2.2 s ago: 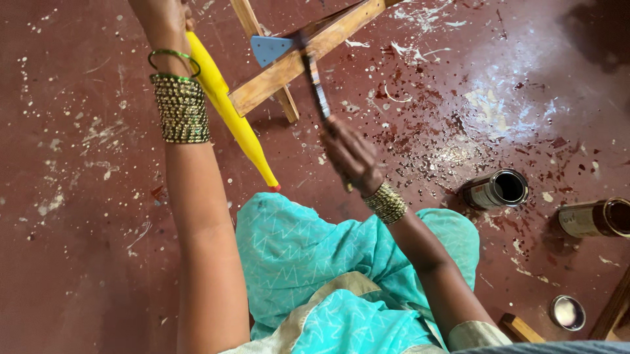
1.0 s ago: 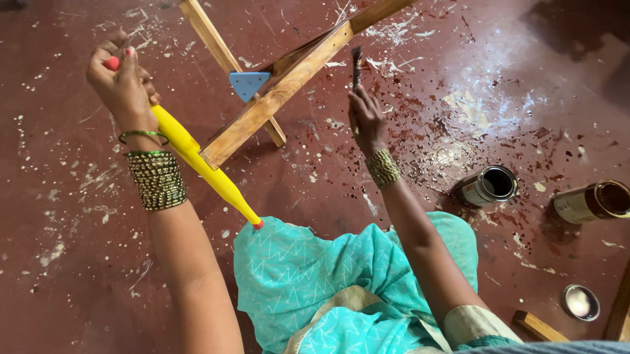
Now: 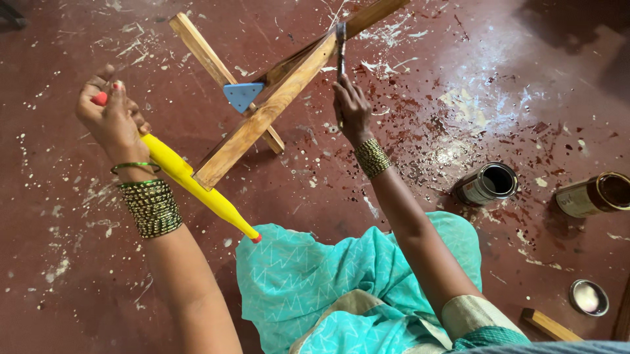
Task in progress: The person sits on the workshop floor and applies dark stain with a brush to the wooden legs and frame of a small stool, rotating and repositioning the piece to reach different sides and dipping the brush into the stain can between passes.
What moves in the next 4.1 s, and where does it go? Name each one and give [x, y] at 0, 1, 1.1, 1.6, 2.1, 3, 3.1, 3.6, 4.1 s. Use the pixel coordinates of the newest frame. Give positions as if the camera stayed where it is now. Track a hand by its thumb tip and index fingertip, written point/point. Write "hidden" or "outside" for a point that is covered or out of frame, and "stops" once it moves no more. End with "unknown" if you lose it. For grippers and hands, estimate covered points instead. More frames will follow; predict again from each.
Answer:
wooden stool frame with yellow bar: [268, 112] [272, 103] [272, 103] [278, 102] [285, 91] [282, 92] [281, 94] [279, 96] [277, 85]
paintbrush: [341, 71] [359, 86] [366, 78] [357, 97] [345, 131] [291, 171] [296, 159] [342, 90] [284, 186]
left hand: [119, 84]/[113, 70] [122, 76]/[118, 67] [124, 74]/[122, 69] [138, 62]/[131, 55] [151, 43]/[144, 54] [146, 50]/[139, 61] [145, 50]/[140, 63] [141, 58]/[135, 58] [140, 50]/[142, 65]
right hand: [334, 87]/[333, 77] [361, 87]/[364, 82] [371, 78]/[373, 74] [362, 96]/[363, 91] [351, 132]/[352, 121] [307, 199]/[299, 194] [307, 188]/[302, 182] [336, 109]/[334, 105] [307, 211]/[296, 209]

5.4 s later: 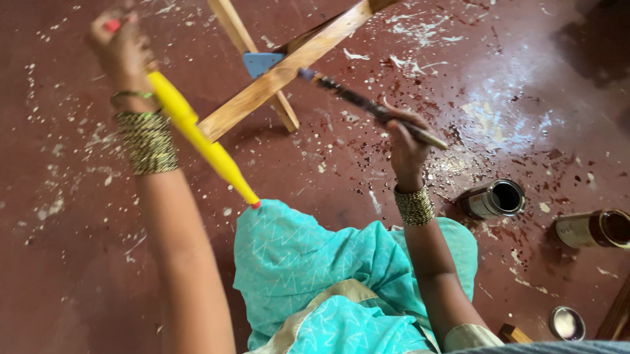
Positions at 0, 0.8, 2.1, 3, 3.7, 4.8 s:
wooden stool frame with yellow bar: [285, 71] [261, 94] [220, 116] [242, 113] [250, 110] [242, 108]
paintbrush: [372, 108] [448, 74] [437, 114] [421, 135] [424, 143] [321, 16]
left hand: [132, 15]/[121, 19] [84, 127]/[77, 132] [124, 198]/[122, 188] [168, 188]/[170, 182] [180, 178]/[181, 178] [343, 147]/[342, 150]
right hand: [394, 122]/[394, 114] [476, 94]/[472, 82] [464, 130]/[460, 120] [446, 149]/[442, 139] [448, 157]/[446, 147] [346, 39]/[342, 22]

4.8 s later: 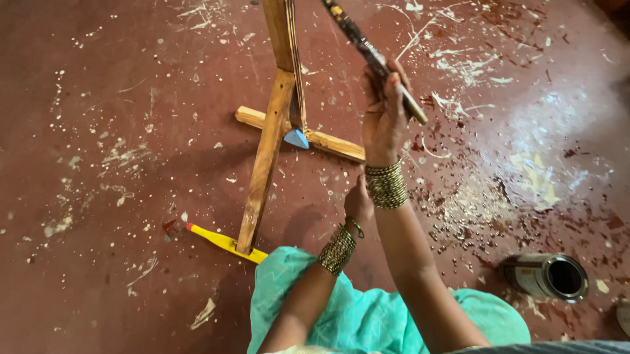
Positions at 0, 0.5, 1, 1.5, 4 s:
paintbrush: [369, 54] [351, 92] [347, 75] [367, 73] [362, 22]
left hand: [369, 183]/[368, 185] [379, 210]/[372, 204] [379, 213]/[371, 205] [383, 213]/[376, 205] [395, 203]/[387, 191]
right hand: [395, 82]/[392, 62] [371, 105]/[371, 95] [376, 99]/[376, 89] [383, 70]/[382, 64] [354, 30]/[342, 43]

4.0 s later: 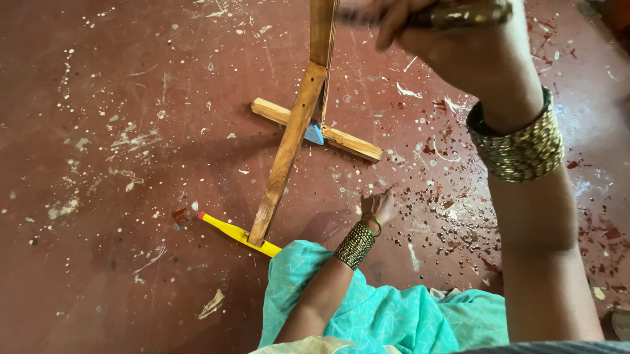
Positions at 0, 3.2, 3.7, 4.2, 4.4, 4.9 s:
paintbrush: [413, 17] hidden hidden hidden outside [622, 310]
left hand: [402, 203]/[394, 192] [399, 204]/[393, 192] [401, 205]/[394, 192] [389, 194]/[380, 182] [379, 193]/[372, 182] [350, 190]/[345, 178]

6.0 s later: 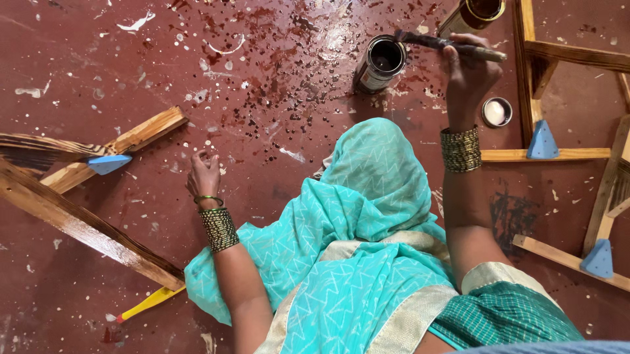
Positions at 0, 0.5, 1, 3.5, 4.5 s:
paintbrush: [449, 46] [434, 56] [442, 60] hidden hidden
left hand: [216, 154]/[203, 150] [216, 153]/[202, 148] [217, 153]/[203, 148] [255, 119]/[236, 112] [255, 122]/[237, 115]
right hand: [447, 45]/[455, 35] [431, 57]/[438, 48] [436, 61]/[443, 50] unknown

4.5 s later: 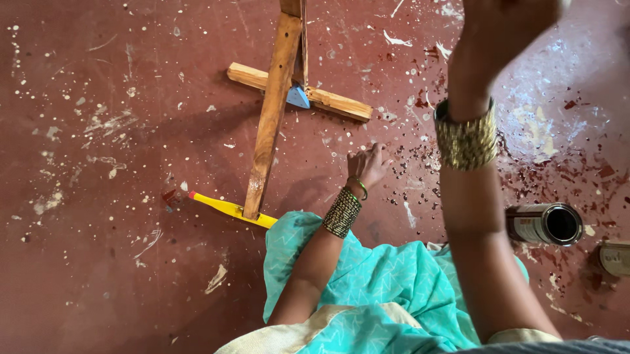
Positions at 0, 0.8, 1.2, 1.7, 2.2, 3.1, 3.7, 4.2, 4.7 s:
paintbrush: hidden [374, 46] [415, 9] [395, 25] [382, 32] [352, 67] [414, 29] [362, 72] [383, 45]
left hand: [391, 161]/[383, 145] [387, 171]/[379, 155] [388, 171]/[381, 156] [389, 171]/[383, 155] [389, 172]/[384, 155] [389, 173]/[381, 158] [387, 180]/[378, 169] [381, 182]/[377, 176] [387, 182]/[377, 171]

